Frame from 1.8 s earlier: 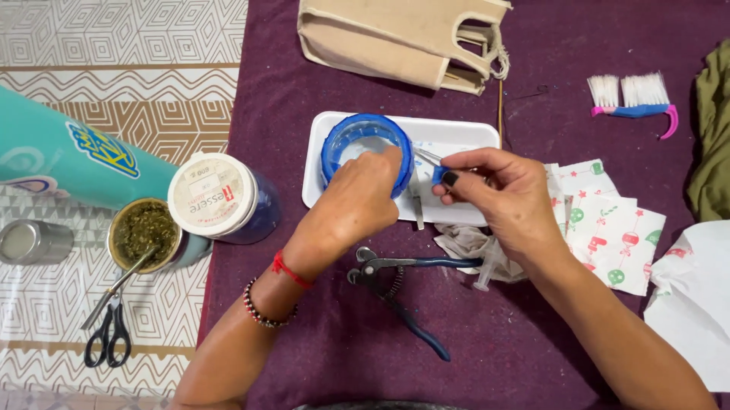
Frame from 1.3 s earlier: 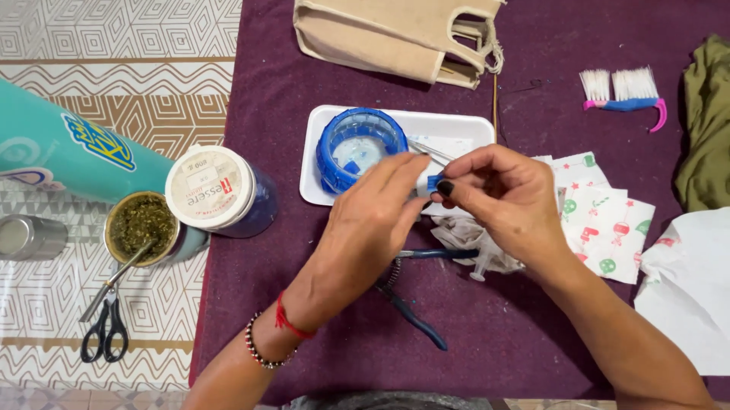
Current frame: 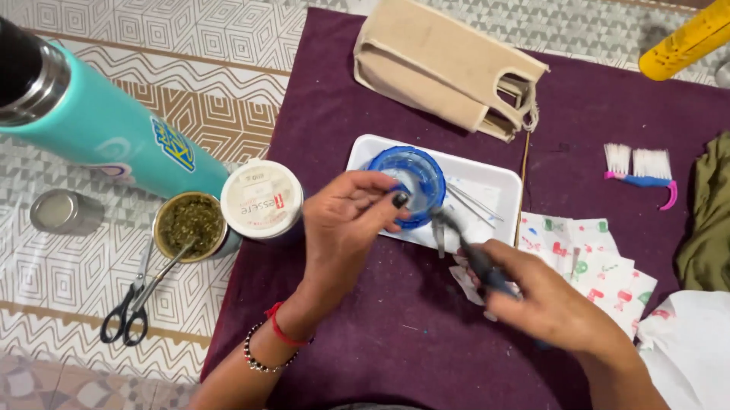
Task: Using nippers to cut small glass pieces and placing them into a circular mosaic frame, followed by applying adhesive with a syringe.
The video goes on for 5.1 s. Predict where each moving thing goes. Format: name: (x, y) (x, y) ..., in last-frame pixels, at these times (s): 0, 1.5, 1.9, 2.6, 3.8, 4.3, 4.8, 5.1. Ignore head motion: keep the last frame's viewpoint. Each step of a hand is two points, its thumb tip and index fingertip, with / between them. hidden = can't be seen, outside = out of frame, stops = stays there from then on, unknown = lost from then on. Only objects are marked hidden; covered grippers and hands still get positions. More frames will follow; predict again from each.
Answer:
blue-handled mosaic nippers: (473, 256) (495, 249) (471, 272) (468, 287) (477, 281) (473, 280) (482, 280) (479, 281)
small blue glass tile: hidden (452, 224) (450, 237) (452, 248) (452, 238) stops
left hand: (403, 199)/(395, 186) (440, 228)/(452, 228) (444, 239)/(446, 224) (452, 251)/(456, 247) (456, 251)/(456, 227) (458, 245)/(454, 225) (455, 245)/(452, 235) (461, 248)/(452, 240)
right hand: (491, 299)/(472, 280) (474, 305)/(474, 295) (466, 333)/(451, 317) (467, 340)/(446, 322) (485, 332)/(450, 321) stops

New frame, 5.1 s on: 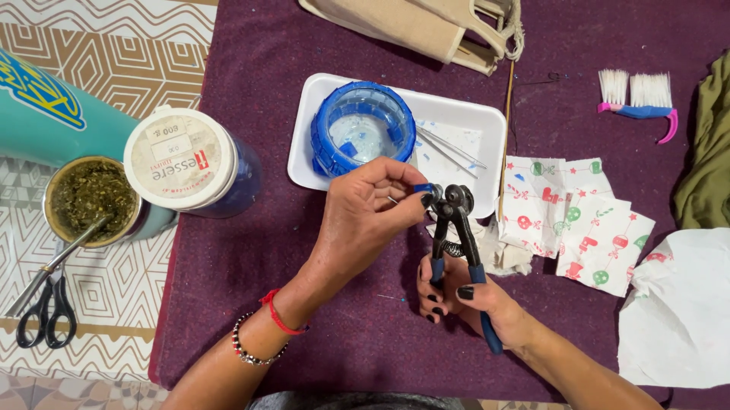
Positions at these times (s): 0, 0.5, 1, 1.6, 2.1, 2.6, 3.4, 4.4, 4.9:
left hand: (432, 198)/(422, 189) (425, 191)/(439, 180) (431, 195)/(425, 193) (432, 202)/(430, 195) (418, 197)/(427, 187) (414, 194)/(425, 185) (415, 193)/(423, 187) (418, 195)/(425, 191) (420, 196)/(427, 194)

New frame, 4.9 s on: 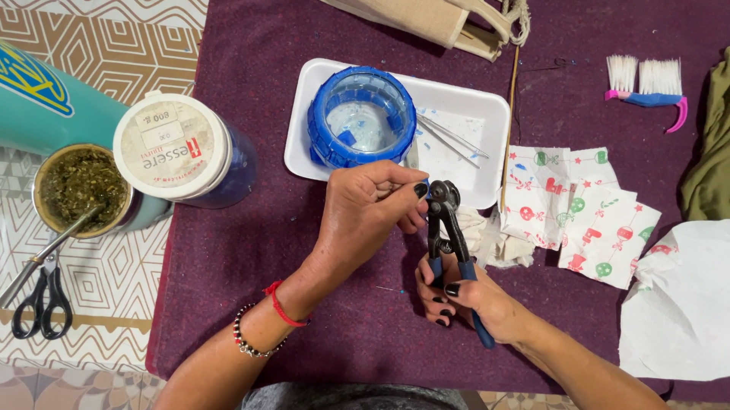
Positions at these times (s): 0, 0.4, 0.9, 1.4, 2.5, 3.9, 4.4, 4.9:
blue-handled mosaic nippers: (446, 233) (446, 233) (448, 235) (448, 234) (450, 233) (448, 235) (460, 226) (452, 232)
left hand: (420, 186)/(427, 185) (418, 191)/(430, 187) (417, 188)/(429, 184) (417, 190)/(430, 188) (415, 192)/(432, 183) (414, 190)/(429, 183) (420, 186)/(438, 171) (424, 192)/(435, 179)
right hand: (444, 291)/(432, 283) (443, 290)/(438, 285) (447, 293)/(427, 284) (449, 291)/(429, 283) (452, 284)/(432, 281) (446, 297)/(429, 285) (460, 282)/(431, 273) (447, 291)/(426, 278)

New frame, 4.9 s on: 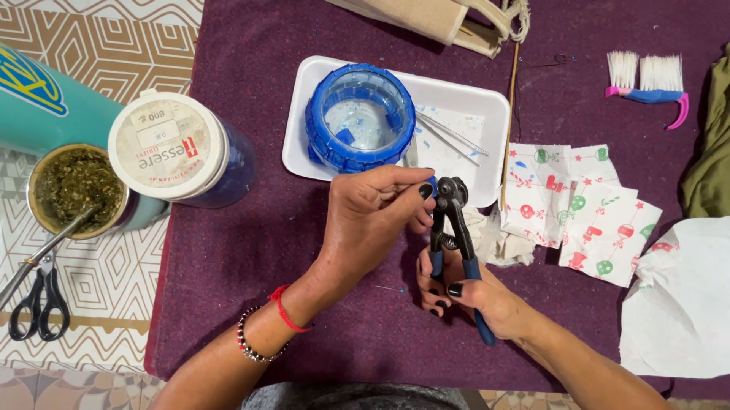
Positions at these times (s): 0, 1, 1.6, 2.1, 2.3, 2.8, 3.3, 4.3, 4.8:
blue-handled mosaic nippers: (452, 230) (449, 231) (449, 233) (448, 232) (450, 231) (449, 232) (478, 233) (373, 253) (376, 260)
left hand: (423, 190)/(434, 177) (422, 188)/(433, 180) (421, 189)/(434, 184) (418, 192)/(432, 186) (422, 192)/(436, 182) (424, 194)/(438, 185) (432, 191)/(428, 138) (319, 193)/(333, 174) (345, 197)/(384, 188)
right hand: (447, 290)/(426, 277) (445, 291)/(428, 278) (450, 286)/(428, 281) (440, 284)/(436, 282) (444, 287)/(436, 281) (442, 287)/(431, 280) (482, 294)/(429, 277) (380, 287)/(395, 226) (466, 260)/(431, 236)

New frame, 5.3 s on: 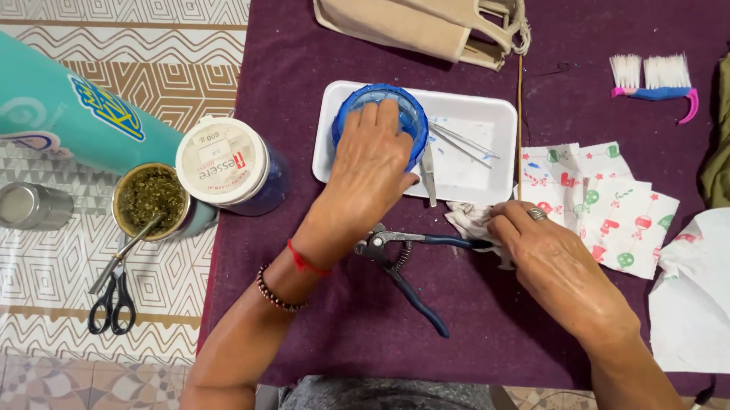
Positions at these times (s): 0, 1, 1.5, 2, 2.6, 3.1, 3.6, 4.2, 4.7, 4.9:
round blue mosaic glass bowl: (380, 125) (408, 120) (396, 150) (396, 152) (397, 153) (394, 153) (377, 142) (404, 132) (414, 130) (425, 132)
clear plastic syringe: (534, 192) (674, 32) (567, 119) (541, 123) (536, 125) (553, 126) (444, 180) hidden hidden hidden
left hand: (413, 174)/(394, 155) (403, 130)/(400, 106) (398, 172)/(383, 184) (399, 173)/(373, 190) (396, 173)/(369, 189) (391, 169)/(366, 189) (382, 148)/(366, 167) (414, 116)/(416, 123) (462, 168)/(444, 169) (397, 179)/(412, 142)
right hand: (538, 254)/(500, 242) outside (691, 74)/(575, 124) (644, 86)/(553, 119) (634, 95)/(539, 119) (725, 139)/(575, 126) (439, 213)/(441, 204) (401, 203)/(464, 121) (416, 198)/(465, 108) (418, 198)/(464, 113)

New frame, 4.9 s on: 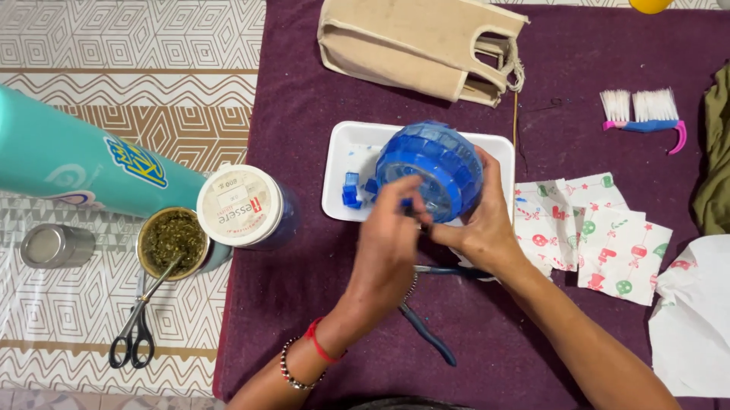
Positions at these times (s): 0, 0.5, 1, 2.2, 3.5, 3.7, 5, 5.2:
round blue mosaic glass bowl: (428, 171) (412, 178) (405, 183) (408, 182) (404, 184) (408, 188) (393, 189) (394, 188)
small blue glass tile: (406, 205) (403, 229) hidden (460, 166) (463, 167) (492, 151) (429, 187) (429, 186)
left hand: (404, 218)/(417, 183) (398, 231)/(400, 226) (416, 211)/(421, 200) (416, 227)/(415, 225) (377, 166)/(400, 158) (415, 199)/(421, 187) (418, 226)/(424, 199) (419, 228)/(423, 207)
right hand: (423, 233)/(464, 153) (429, 223)/(437, 145) (433, 232)/(424, 147) (464, 162)/(458, 164) (468, 162)/(464, 161) (496, 148)/(496, 137) (433, 192)/(435, 189) (433, 191)/(433, 187)

